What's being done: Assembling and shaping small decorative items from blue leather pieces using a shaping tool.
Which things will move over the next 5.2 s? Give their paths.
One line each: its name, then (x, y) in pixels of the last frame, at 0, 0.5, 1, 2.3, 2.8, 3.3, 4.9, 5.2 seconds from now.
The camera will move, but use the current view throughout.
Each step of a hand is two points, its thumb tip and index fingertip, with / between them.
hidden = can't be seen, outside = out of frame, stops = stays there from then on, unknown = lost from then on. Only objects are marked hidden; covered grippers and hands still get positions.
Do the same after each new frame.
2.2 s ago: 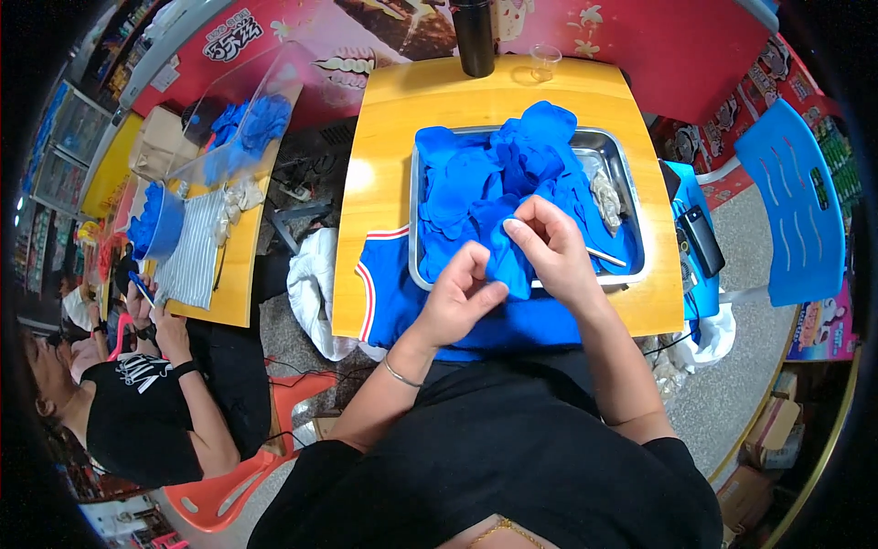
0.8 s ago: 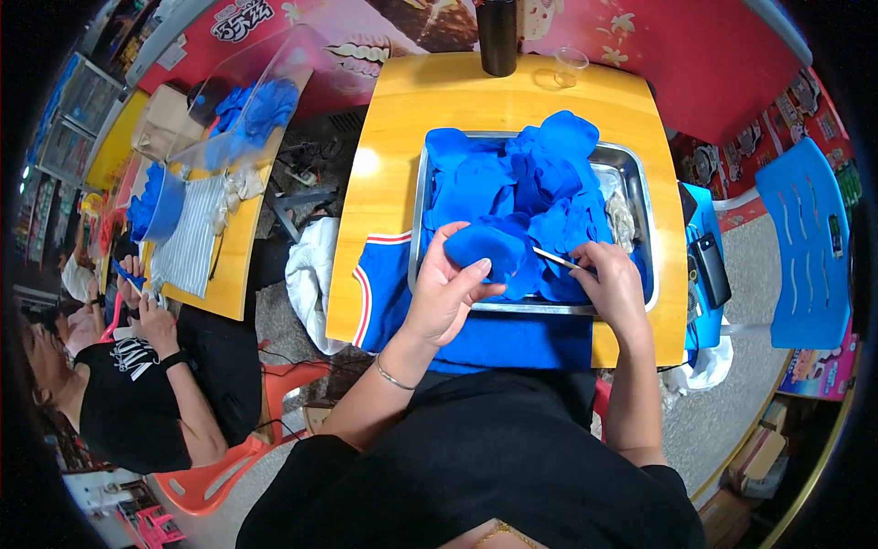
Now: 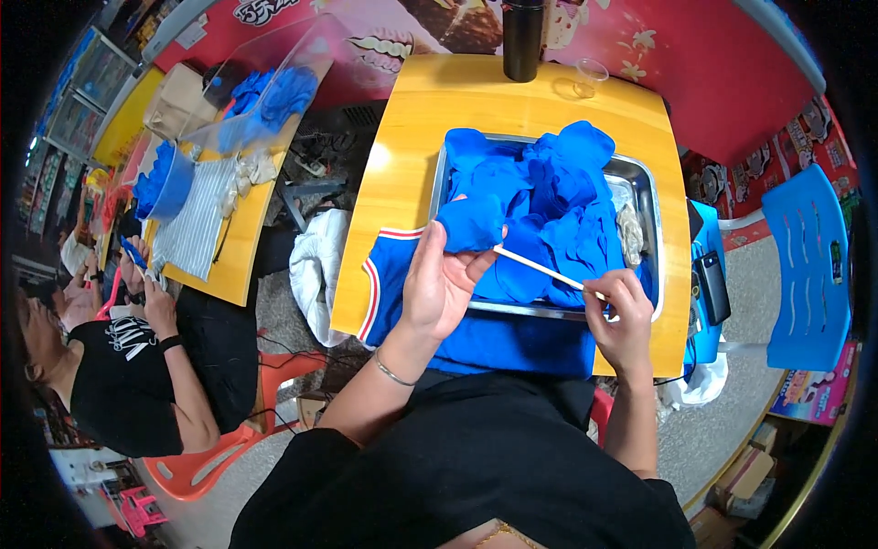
blue leather piece: (471, 222) (488, 230) (497, 250) (491, 302) (499, 312) (505, 318) (501, 322) (495, 321)
pale shaping stick: (547, 272) (561, 268) (551, 279) (536, 311) hidden hidden hidden (528, 312)
left hand: (433, 218)/(466, 196) (468, 236)/(483, 224) (481, 239)/(508, 241) (490, 291)/(509, 263) (495, 305)/(520, 276) (513, 318)/(535, 290) (513, 315)/(535, 286) (511, 311)/(530, 282)
right hand: (593, 288)/(597, 285) (588, 284)/(587, 272) (574, 288)/(561, 271) (549, 315)/(535, 300) (537, 325)/(522, 315) (539, 329)/(525, 315) (533, 329)/(527, 320) (534, 321)/(527, 310)

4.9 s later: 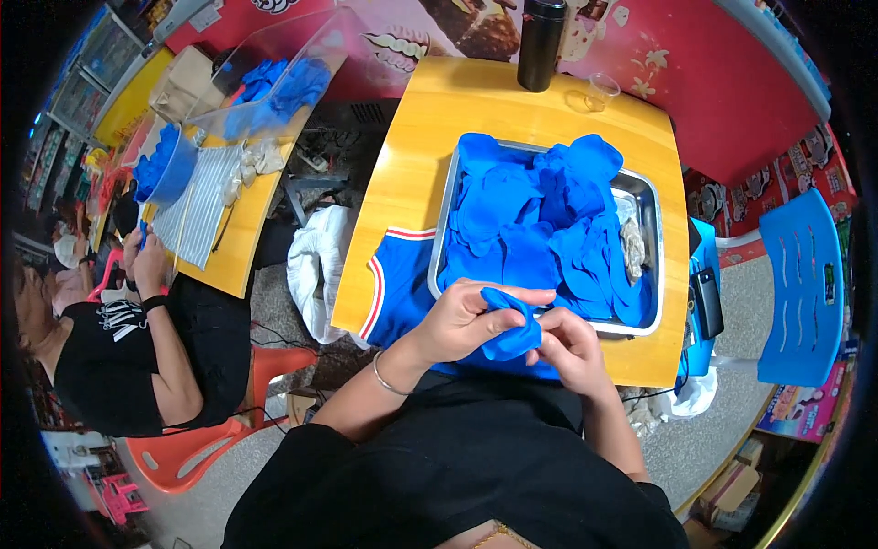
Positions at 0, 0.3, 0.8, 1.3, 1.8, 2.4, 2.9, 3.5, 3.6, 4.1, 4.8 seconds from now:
blue leather piece: (513, 325) (507, 324) (516, 326) (511, 300) (503, 288) (491, 297) (488, 289) (483, 294) (484, 291) (491, 299) (479, 289)
pale shaping stick: hidden (537, 317) (537, 318) (538, 319) (538, 320) (529, 325) (521, 323) (528, 314) (531, 311) (526, 325) (519, 323)
left hand: (527, 318)/(547, 292) (524, 314)/(542, 288) (533, 315)/(554, 302) (502, 267)/(527, 256) (474, 249)/(512, 242) (488, 272)/(510, 266) (479, 265)/(498, 263) (483, 286)/(502, 271) (481, 286)/(503, 272) (487, 293)/(505, 283) (470, 273)/(488, 255)
right hand: (539, 334)/(533, 325) (540, 326)/(534, 315) (544, 333)/(535, 333) (543, 318)/(542, 311) (543, 326)/(536, 317) (531, 334)/(526, 323) (526, 331)/(520, 323) (534, 323)/(532, 312) (538, 319)/(537, 307) (529, 331)/(526, 318) (525, 334)/(519, 325)

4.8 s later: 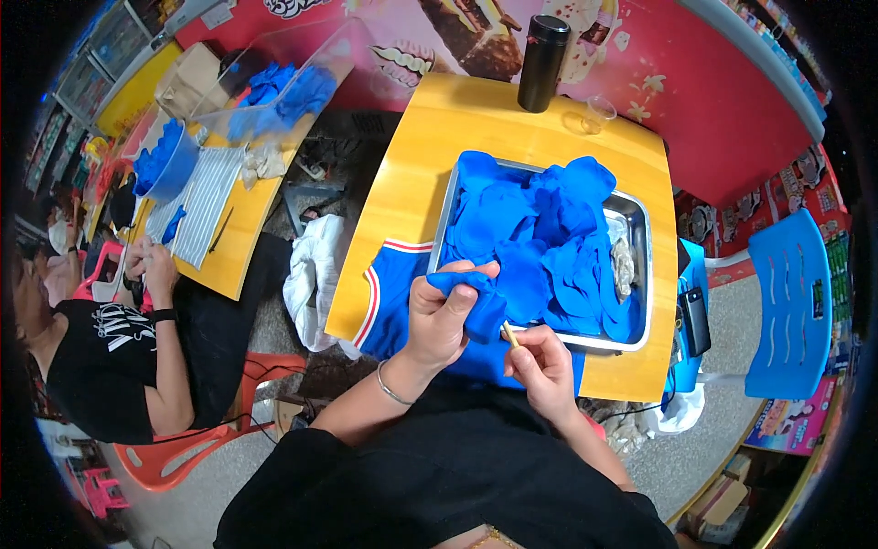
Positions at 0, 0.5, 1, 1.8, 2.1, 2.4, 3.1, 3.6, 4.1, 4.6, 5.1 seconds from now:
blue leather piece: (476, 302) (487, 300) (491, 303) (492, 322) (513, 336) (491, 329) (496, 332) (496, 333) (495, 346) (501, 331) (491, 316)
pale shaping stick: (512, 336) (514, 331) (538, 317) (523, 326) (525, 329) (526, 332) hidden hidden hidden hidden hidden
left hand: (469, 287)/(486, 271) (481, 284)/(501, 264) (498, 290)/(504, 260) (489, 295)/(484, 287) (515, 302)/(499, 297) (495, 301)/(492, 286) (494, 307)/(496, 289) (499, 312)/(498, 288) (502, 314)/(496, 308) (504, 311)/(499, 301) (484, 279)/(486, 287)
right hand: (518, 347)/(512, 338) (519, 340)/(514, 332) (544, 323)/(542, 312) (524, 331)/(523, 318) (530, 350)/(520, 346) (525, 334)/(526, 322) (525, 342)/(523, 333) (521, 342)/(519, 333) (524, 353)/(519, 347) (530, 335)/(529, 327) (528, 336)/(523, 327)

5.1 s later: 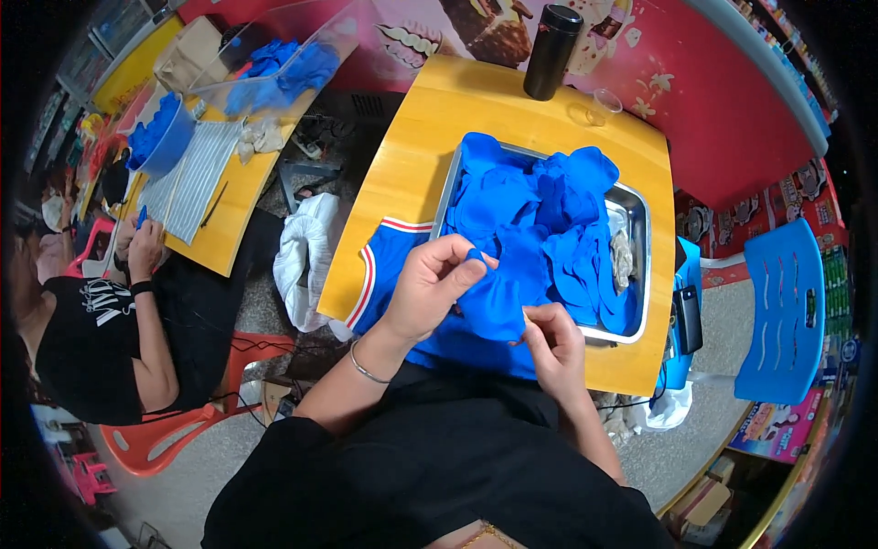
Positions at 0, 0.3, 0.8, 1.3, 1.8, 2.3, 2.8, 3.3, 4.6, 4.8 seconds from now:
blue leather piece: (492, 298) (471, 297) (487, 283) (478, 304) (485, 299) (425, 259) (439, 256) (445, 259) (488, 298) (483, 303)
pale shaping stick: hidden (510, 328) (523, 322) (508, 327) (513, 327) (578, 204) (524, 271) (522, 299) (513, 327) (516, 325)
left hand: (487, 260)/(488, 268) (486, 252)/(494, 254) (494, 285)/(505, 257) (507, 297)/(511, 285) (481, 285)/(500, 273) (442, 250)/(444, 228) (438, 243)/(448, 241) (438, 241)/(451, 229) (506, 311)/(517, 276) (492, 316)/(508, 262)
right hand: (527, 321)/(522, 312) (529, 333)/(527, 326) (531, 330)/(524, 327) (516, 332)/(510, 327) (521, 332)/(513, 325) (615, 260)/(610, 230) (563, 295)/(556, 276) (548, 311)/(541, 292) (517, 336)/(508, 322) (523, 330)/(517, 318)

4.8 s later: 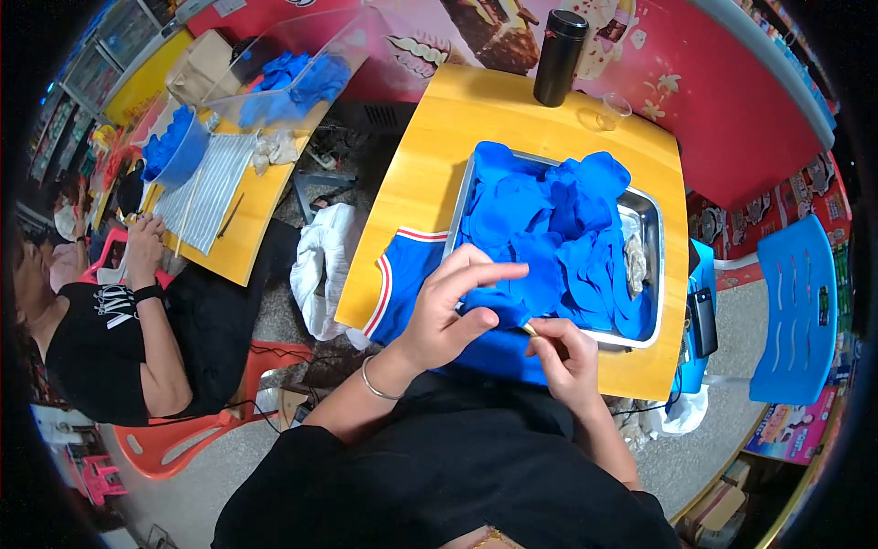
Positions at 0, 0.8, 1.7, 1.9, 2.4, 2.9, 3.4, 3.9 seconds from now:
blue leather piece: (498, 309) (499, 319) (490, 313) (491, 328) (491, 298) (495, 317) (461, 278) (434, 250)
pale shaping stick: (531, 331) hidden (529, 324) (525, 340) (534, 319) (530, 339) (556, 310) (528, 233)
left hand: (507, 322)/(522, 268) (489, 310)/(527, 283) (507, 315)/(516, 291) (506, 326)/(519, 302) (495, 321)/(508, 272) (484, 294)/(502, 286) (439, 248)/(459, 246) (399, 224)/(411, 223)
right hand: (538, 335)/(532, 323) (531, 346)/(520, 331) (539, 332)/(532, 318) (532, 339)/(520, 325) (545, 328)/(539, 315) (537, 345)/(525, 330) (557, 341)/(554, 328) (566, 265)/(559, 237)

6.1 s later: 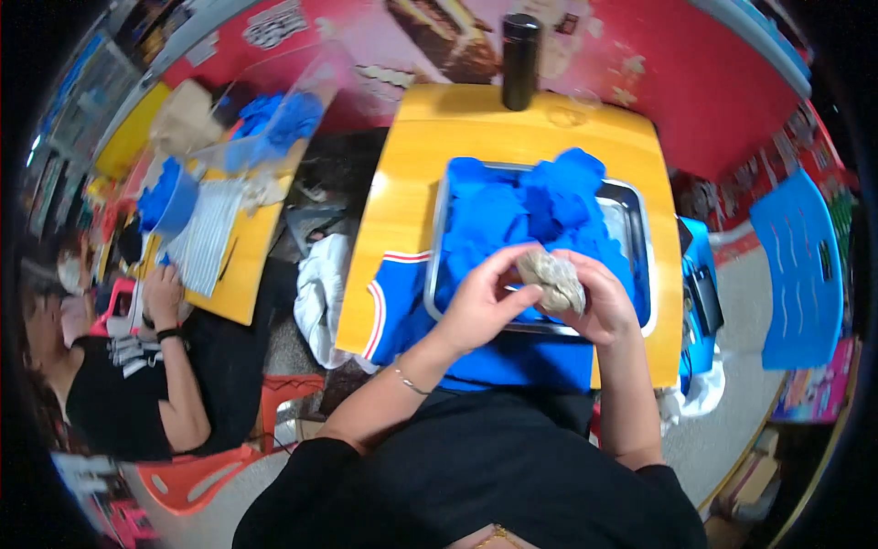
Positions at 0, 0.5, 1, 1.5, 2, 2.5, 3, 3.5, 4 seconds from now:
pale shaping stick: hidden hidden hidden (514, 311) (544, 313) (534, 304) stops
crumpled translucent plastic bag: (553, 281) (534, 323) (529, 295) (591, 284) (570, 262) (539, 311) (546, 296) (545, 278) (538, 295)
left hand: (542, 285)/(544, 248) (542, 326)/(532, 301) (521, 278)/(539, 273) (525, 312)/(528, 292) (507, 300)/(516, 288) (528, 307)/(538, 275) (523, 299)/(537, 285) (519, 287)/(539, 274) (530, 300)/(540, 269)
right hand: (576, 258)/(552, 252) (552, 273)/(555, 278) (563, 268)/(531, 266) (577, 236)/(584, 238) (558, 234)/(572, 235) (535, 280)/(543, 273) (560, 265)/(566, 260) (554, 258)/(564, 254) (551, 264)/(562, 255)

